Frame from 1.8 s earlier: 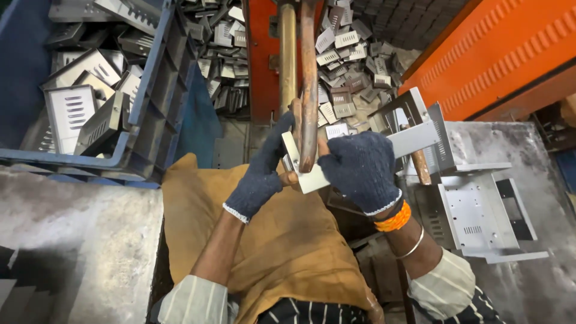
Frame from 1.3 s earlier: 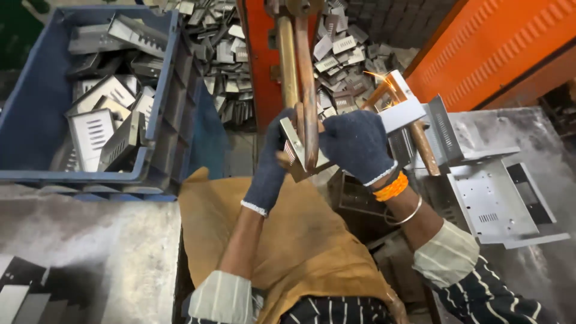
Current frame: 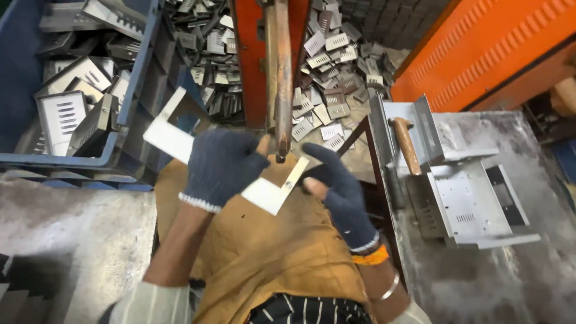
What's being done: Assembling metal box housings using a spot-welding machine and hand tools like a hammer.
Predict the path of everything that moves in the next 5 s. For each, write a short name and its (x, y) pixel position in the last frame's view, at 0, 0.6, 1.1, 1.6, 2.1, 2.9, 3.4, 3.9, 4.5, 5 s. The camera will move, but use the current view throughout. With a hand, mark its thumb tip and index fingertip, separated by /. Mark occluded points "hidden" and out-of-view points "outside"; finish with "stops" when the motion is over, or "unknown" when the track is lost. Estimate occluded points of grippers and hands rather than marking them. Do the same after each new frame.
grey sheet-metal box housing: (225, 162) (215, 116) (215, 109) (220, 109) (241, 92) (257, 224) (504, 214) (548, 198) (392, 182) (392, 182)
left hand: (268, 139)/(260, 153) (269, 116)/(244, 130) (269, 120)/(252, 125) (270, 130)/(260, 126) (281, 115)/(273, 111) (283, 205)/(270, 207) (475, 254)/(490, 242) (441, 234)/(438, 226) (332, 209)/(336, 203) (42, 275)/(19, 265)
right hand: (313, 183)/(314, 148) (281, 162)/(291, 120) (282, 164)/(294, 117) (291, 161)/(301, 121) (309, 133)/(307, 105) (315, 223)/(315, 167) outside/(540, 236) (477, 194)/(493, 190) (324, 213)/(323, 212) (155, 289)/(132, 286)

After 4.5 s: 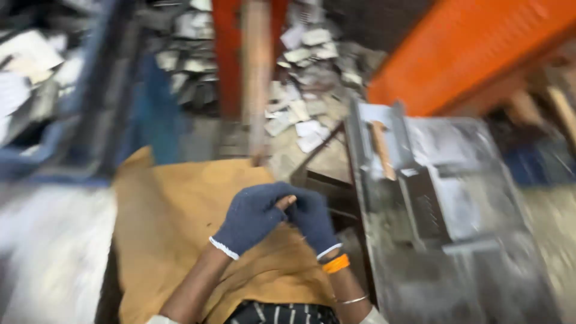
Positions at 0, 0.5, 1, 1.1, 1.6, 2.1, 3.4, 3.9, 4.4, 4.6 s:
grey sheet-metal box housing: hidden outside outside outside outside outside outside (222, 46) (284, 104) (247, 106)
grey sheet-metal box housing: hidden outside outside outside outside (13, 288) stops
stack of grey sheet-metal housings: hidden outside outside outside outside (58, 293) stops
small louvered metal panel: (23, 120) (23, 120) (23, 120) (23, 120) (23, 120) (23, 120) (23, 120) (32, 97) (144, 157) (184, 155)
left hand: (288, 200)/(292, 194) outside outside outside (38, 254)/outside (22, 251)/outside outside (18, 116)/(15, 117) (111, 133)/(136, 128) (179, 138)/(196, 138)
right hand: (286, 204)/(285, 203) (104, 293)/(77, 292) (96, 305)/(81, 297) (101, 294)/(87, 287) (85, 273)/(70, 263) (69, 269)/(49, 260) (115, 215)/(114, 184) (245, 208)/(259, 178) (295, 126)/(291, 108) (277, 128)/(269, 112)

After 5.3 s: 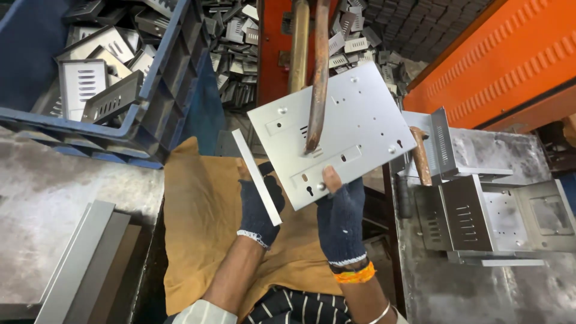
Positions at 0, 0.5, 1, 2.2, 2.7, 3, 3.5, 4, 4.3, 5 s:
grey sheet-metal box housing: (333, 133) (329, 138) (332, 142) (334, 136) (339, 104) (342, 98) (341, 93) (342, 92) (344, 122) (354, 109)
small louvered metal panel: (256, 176) (262, 173) (242, 155) (271, 168) (281, 125) (279, 117) (281, 116) (278, 120) (306, 176) (327, 175)
left hand: (238, 162)/(275, 165) (240, 159)/(267, 167) (231, 161)/(257, 165) (273, 174)/(264, 145) (298, 149)/(269, 110) (301, 145)/(268, 100) (304, 144)/(270, 97) (291, 147)/(267, 102) (264, 140)/(261, 109) (287, 148)/(301, 131)
right hand: (331, 170)/(334, 149) (326, 178)/(329, 154) (329, 181)/(334, 155) (333, 176)/(339, 154) (339, 135)/(340, 117) (339, 132)/(342, 112) (340, 131)/(345, 111) (337, 137)/(344, 114) (366, 154)/(361, 128) (377, 134)/(376, 116)

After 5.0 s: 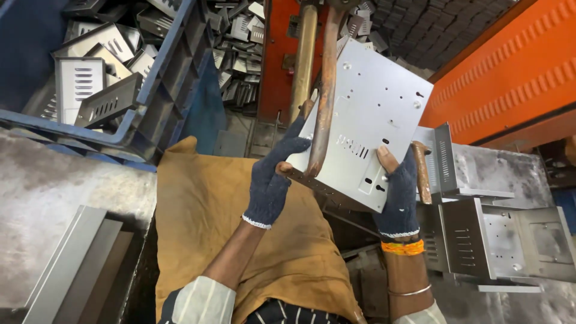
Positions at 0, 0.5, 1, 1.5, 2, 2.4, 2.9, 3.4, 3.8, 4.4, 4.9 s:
grey sheet-metal box housing: (360, 124) (358, 123) (354, 102) (340, 109) (309, 111) (292, 97) (310, 180) (366, 154) (364, 157) (351, 176) (259, 174)
small louvered metal panel: (328, 192) (333, 194) (319, 190) (307, 187) (296, 185) (274, 170) (286, 157) (297, 159) (295, 161) (283, 187) (326, 194)
left hand: (288, 163)/(303, 145) (292, 169)/(303, 155) (318, 181)/(309, 151) (297, 179)/(281, 139) (256, 179)/(250, 142) (239, 171)/(235, 145) (290, 162)/(262, 132) (311, 182)/(293, 121) (309, 182)/(297, 124) (218, 168)/(251, 156) (293, 171)/(267, 183)
right hand: (382, 151)/(382, 131) (382, 147)/(379, 125) (383, 117)/(372, 101) (368, 126)/(363, 106) (343, 127)/(347, 105) (329, 129)/(333, 105) (340, 153)/(348, 141) (334, 160)/(345, 167) (331, 161)/(342, 168) (327, 179)/(340, 193) (352, 185)/(349, 162)

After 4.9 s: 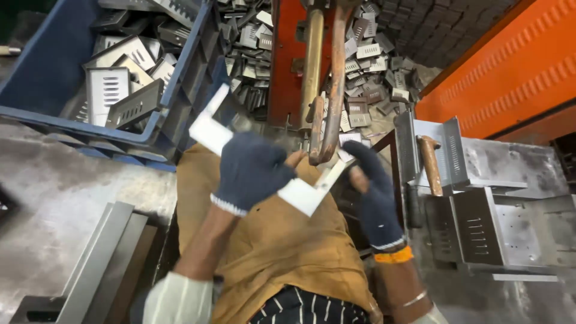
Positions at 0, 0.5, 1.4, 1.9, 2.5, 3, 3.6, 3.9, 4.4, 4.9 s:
grey sheet-metal box housing: (268, 162) (264, 118) (282, 106) (300, 212) (504, 214) stops
grey sheet-metal box housing: (95, 261) (95, 261) (95, 261) (95, 261) (95, 261) (95, 261) (74, 285) (82, 264) (99, 227) (173, 179)
small louvered metal panel: (333, 176) (331, 144) (343, 134) (375, 211) hidden hidden hidden hidden hidden hidden
left hand: (301, 152)/(276, 165) (303, 122)/(284, 125) (315, 110)/(303, 110) (354, 218)/(336, 224) (457, 292)/(479, 289) (387, 213)/(387, 208) (151, 220)/(126, 205) (128, 242)/(86, 241) (158, 205)/(155, 203) (195, 192)/(200, 162)
right hand: (358, 167)/(355, 146) (317, 162)/(338, 115) (372, 130)/(350, 108) (385, 176)/(364, 192) outside (441, 199)/(441, 215) (194, 212)/(194, 208) (184, 220)/(185, 214) (174, 207)/(138, 169) (220, 199)/(222, 173)

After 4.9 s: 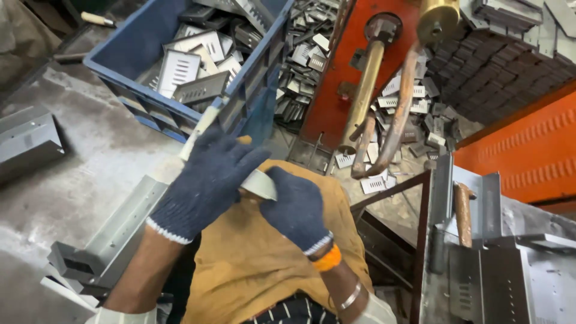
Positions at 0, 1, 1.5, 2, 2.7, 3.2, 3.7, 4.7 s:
grey sheet-metal box housing: (229, 167) (281, 123) (386, 91) (423, 156) (396, 170) (395, 172) (413, 138) (423, 129)
small louvered metal panel: (201, 89) (211, 71) (229, 109) (280, 172) (321, 186) (332, 179) (343, 148) (351, 131)
left hand: (247, 184)/(262, 157) (207, 84)/(201, 82) (208, 110)/(221, 107) (268, 172)/(295, 175) (305, 161)/(325, 175) (317, 152)/(336, 160) (359, 176)/(330, 129) (359, 157)/(340, 115)
right hand: (258, 198)/(266, 174) (282, 166)/(301, 166) (366, 222)/(388, 187) (417, 187)/(421, 176) (376, 205)/(388, 189) (379, 205)/(389, 187) (389, 172)/(397, 159) (393, 160)/(412, 146)

